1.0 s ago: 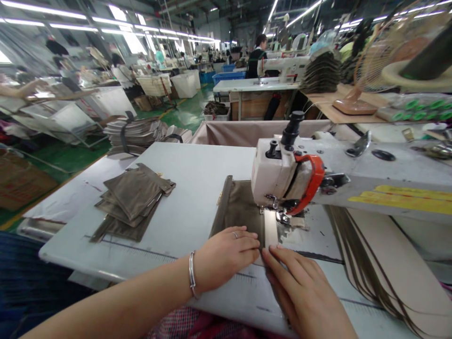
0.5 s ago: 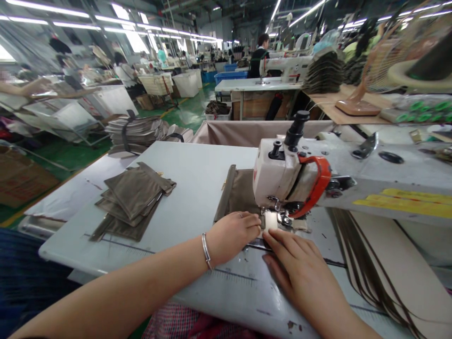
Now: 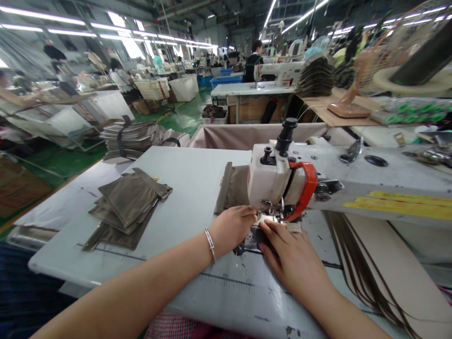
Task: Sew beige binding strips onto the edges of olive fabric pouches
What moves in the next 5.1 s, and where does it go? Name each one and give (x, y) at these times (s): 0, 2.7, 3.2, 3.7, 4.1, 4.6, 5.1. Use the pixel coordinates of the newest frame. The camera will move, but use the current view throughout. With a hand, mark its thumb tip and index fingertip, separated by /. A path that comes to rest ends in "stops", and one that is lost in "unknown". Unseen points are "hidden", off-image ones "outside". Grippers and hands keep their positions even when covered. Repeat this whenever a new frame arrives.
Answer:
olive fabric pouch: (131, 197) (131, 197) (145, 206) (150, 208) (197, 283) (229, 298) (234, 280)
beige binding strip: (399, 264) (264, 269) (263, 269) (261, 268) (264, 291) (273, 302) (275, 296)
left hand: (254, 227)/(259, 222) (241, 237)/(255, 225) (150, 184)/(144, 181) (136, 171)/(136, 158) (223, 223)/(223, 218) (249, 226)/(250, 225) (254, 218)/(251, 221)

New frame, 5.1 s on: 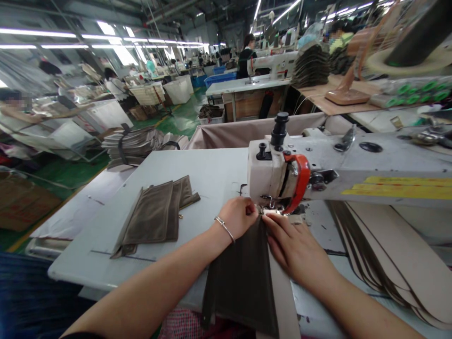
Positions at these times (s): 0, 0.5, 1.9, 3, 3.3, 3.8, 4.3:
olive fabric pouch: (242, 274) (243, 275) (245, 271) (241, 236) (238, 221) (238, 206) (236, 192)
beige binding strip: (283, 287) (284, 295) (284, 291) (274, 240) (273, 233) (272, 225) (270, 219)
left hand: (257, 213)/(255, 216) (256, 212)/(257, 212) (260, 235)/(265, 221) (261, 297)/(269, 292) (261, 276)/(268, 273) (259, 251)/(266, 247) (259, 232)/(264, 229)
right hand: (271, 240)/(265, 219) (272, 240)/(264, 220) (276, 248)/(267, 226) (284, 282)/(268, 259) (285, 282)/(269, 258) (282, 271)/(269, 248) (275, 253)/(267, 231)

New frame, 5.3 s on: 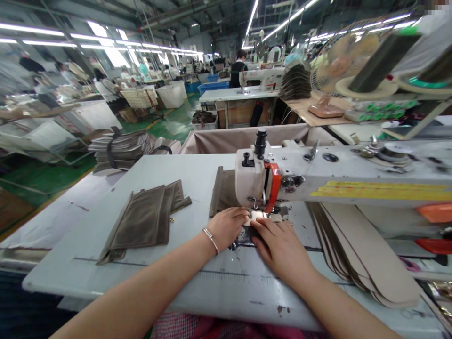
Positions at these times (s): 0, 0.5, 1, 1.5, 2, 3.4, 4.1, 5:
olive fabric pouch: (225, 191) (222, 172) hidden hidden hidden hidden hidden hidden
olive fabric pouch: (140, 219) (140, 219) (140, 219) (140, 219) (140, 219) (183, 290) (218, 287) (218, 285)
beige binding strip: (366, 247) (361, 238) (310, 259) (259, 279) (258, 274) (258, 278) (264, 283) (264, 286)
left hand: (243, 223)/(251, 220) (240, 210)/(244, 210) (238, 229)/(246, 219) (249, 243)/(253, 224) (250, 241)/(254, 222) (218, 215)/(217, 220) (246, 229)/(245, 229) (245, 228)/(248, 216)
right hand: (257, 239)/(252, 224) (350, 251)/(369, 225) unknown

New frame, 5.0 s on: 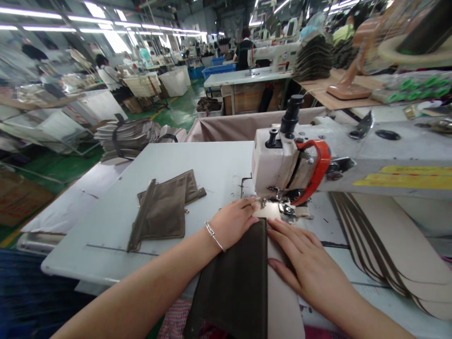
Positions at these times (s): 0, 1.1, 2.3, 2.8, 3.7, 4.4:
olive fabric pouch: (232, 279) (243, 271) (246, 268) (244, 266) (241, 222) (239, 199)
beige binding strip: (282, 282) (286, 283) (288, 281) (286, 283) (275, 231) (274, 221)
left hand: (259, 220)/(262, 207) (259, 204)/(257, 208) (262, 222)/(267, 216) (262, 238)/(267, 226) (261, 275)/(270, 268) (262, 243)/(268, 239)
right hand: (274, 258)/(268, 231) (274, 233)/(267, 211) (276, 234)/(265, 216) (279, 246)/(268, 226) (287, 268)/(270, 245) (285, 265)/(270, 244)

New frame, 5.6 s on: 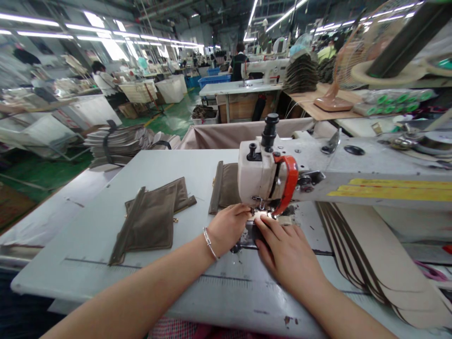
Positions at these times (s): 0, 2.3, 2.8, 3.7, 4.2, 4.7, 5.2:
olive fabric pouch: (147, 221) (147, 221) (147, 221) (151, 226) (156, 242) (231, 288) (237, 279)
beige binding strip: (385, 250) (261, 286) (262, 282) (260, 273) (262, 286) (275, 293) (278, 292)
left hand: (248, 220)/(255, 217) (254, 251)/(260, 234) (253, 246)/(260, 230) (167, 192)/(169, 190) (168, 188)/(171, 183) (248, 220)/(247, 221) (249, 213)/(248, 214)

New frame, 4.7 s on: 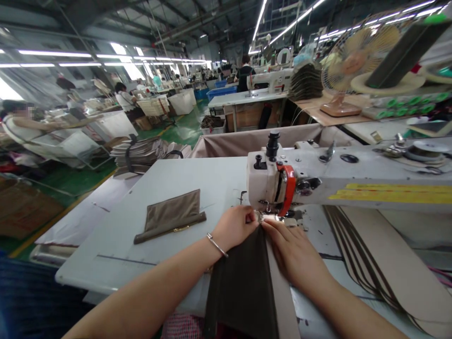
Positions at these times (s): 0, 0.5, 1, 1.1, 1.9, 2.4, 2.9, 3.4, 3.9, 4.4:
olive fabric pouch: (242, 285) (247, 276) (247, 275) (246, 273) (241, 243) (240, 224) (239, 207) (236, 195) (236, 189) (237, 188)
beige binding strip: (284, 292) (287, 293) (286, 293) (286, 292) (276, 271) (270, 240) (270, 227) (267, 221) stops
left hand: (256, 223)/(255, 224) (257, 217)/(256, 218) (260, 239)/(265, 229) (260, 237)/(264, 228) (261, 305)/(270, 285) (256, 282)/(268, 273) (256, 250)/(265, 246) (257, 227)/(263, 227) (257, 220)/(262, 219) (254, 218)/(261, 218)
right hand: (277, 243)/(264, 224) (278, 243)/(264, 223) (274, 246)/(264, 228) (274, 246)/(264, 227) (276, 259)/(265, 239) (276, 260)/(265, 239) (277, 260)/(264, 238) (271, 247)/(264, 227) (270, 242)/(263, 223) (270, 240)/(263, 223)

